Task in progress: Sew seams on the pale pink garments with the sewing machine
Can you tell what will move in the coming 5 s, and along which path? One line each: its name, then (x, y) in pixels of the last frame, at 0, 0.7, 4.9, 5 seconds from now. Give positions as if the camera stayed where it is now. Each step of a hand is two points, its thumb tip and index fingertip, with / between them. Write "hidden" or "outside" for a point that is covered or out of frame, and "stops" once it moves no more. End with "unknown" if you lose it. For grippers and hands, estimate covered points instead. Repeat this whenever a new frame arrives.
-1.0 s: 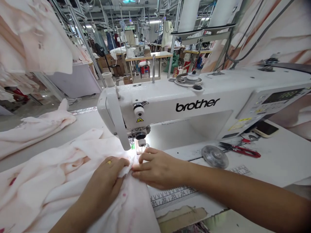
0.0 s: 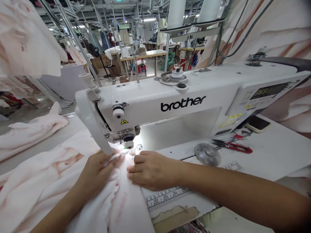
pale pink garment: (58, 175) (55, 180) (29, 214) (30, 212)
left hand: (119, 157)/(119, 160) (118, 164)/(126, 163) unknown
right hand: (133, 180)/(138, 179) (132, 185)/(129, 182) outside outside

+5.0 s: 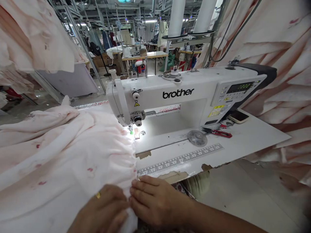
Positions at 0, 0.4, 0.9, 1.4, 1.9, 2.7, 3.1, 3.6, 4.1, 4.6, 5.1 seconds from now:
pale pink garment: (73, 162) (73, 154) (81, 144) (79, 141) (80, 141) (79, 140) (82, 140) (79, 141) (76, 143) (75, 145) (75, 146)
right hand: (134, 204)/(133, 201) (150, 194)/(154, 194) (149, 191)/(146, 190) (144, 180)/(143, 179) (143, 177)/(141, 176) (138, 155)/(143, 159) (139, 155)/(143, 160) (137, 147)/(141, 150) (135, 144)/(136, 147) (134, 144)/(133, 144) (138, 141)/(136, 139)

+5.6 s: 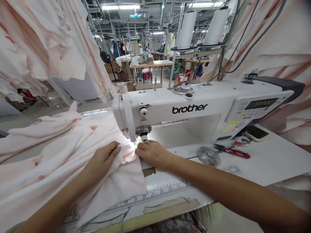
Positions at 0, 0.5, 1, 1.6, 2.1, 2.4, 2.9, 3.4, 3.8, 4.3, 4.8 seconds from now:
pale pink garment: (70, 159) (77, 155) (81, 151) (83, 152) (83, 152) (83, 153) (78, 154) (80, 153) (83, 151) (75, 152) (77, 152)
left hand: (121, 147)/(117, 156) (132, 151)/(127, 154) (128, 158)/(134, 154) (133, 154)/(133, 156) (127, 159)/(136, 157) (128, 161)/(138, 159) (123, 161)/(140, 155) (129, 154)/(135, 153) (128, 160)/(138, 155) (128, 156)/(135, 152) (109, 163)/(120, 155)
right hand: (138, 153)/(139, 155) (143, 159)/(142, 159) (144, 159)/(143, 159) (144, 160)/(146, 161) (144, 161)/(145, 161) (144, 160)/(146, 161) (142, 156)/(141, 156) (142, 153)/(144, 153) (141, 157)/(143, 156) (141, 159)/(144, 154) (142, 181)/(143, 177)

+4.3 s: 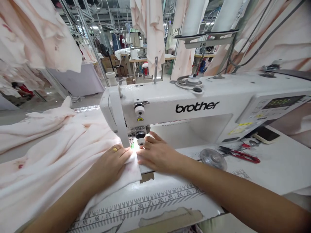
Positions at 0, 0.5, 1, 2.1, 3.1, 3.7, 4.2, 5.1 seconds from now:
pale pink garment: (61, 155) (61, 157) (62, 156) (61, 154) (65, 154) (63, 153) (67, 151) (60, 153)
left hand: (124, 158)/(132, 154) (102, 168)/(115, 158) (121, 180)/(127, 179) (123, 165)/(130, 162) (124, 162)/(136, 162) (124, 161)/(136, 161) (122, 163)/(137, 161) (121, 153)/(132, 150)
right hand: (138, 162)/(141, 157) (139, 188)/(140, 183) (143, 193)/(147, 189) (140, 180)/(142, 177) (140, 174)/(142, 170) (139, 172)/(138, 166) (139, 166)/(136, 160) (138, 165)/(138, 153)

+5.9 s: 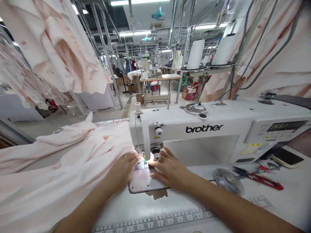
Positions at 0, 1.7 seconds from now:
pale pink garment: (73, 165) (22, 180)
left hand: (131, 165)/(143, 159) (100, 158)/(99, 151)
right hand: (151, 175)/(150, 167) (224, 195)/(216, 177)

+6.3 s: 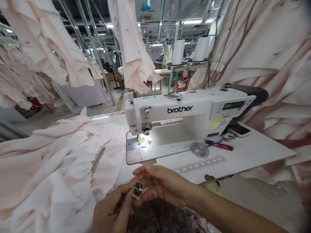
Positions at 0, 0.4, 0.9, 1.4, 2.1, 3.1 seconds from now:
metal bobbin case: (138, 190) (158, 170) (142, 153) (151, 168) (144, 172) hidden
small round bobbin: (140, 190) (161, 170) (170, 158) (167, 158) (158, 169) (140, 165)
left hand: (133, 191)/(135, 184) (153, 170)/(158, 166) (142, 156)/(137, 148) (159, 168)/(156, 163) (157, 170)/(155, 171) (138, 166)/(139, 165)
right hand: (145, 164)/(136, 174) (167, 171)/(154, 164) (174, 156)/(163, 154) (169, 160)/(162, 154) (163, 172)/(154, 160) unknown

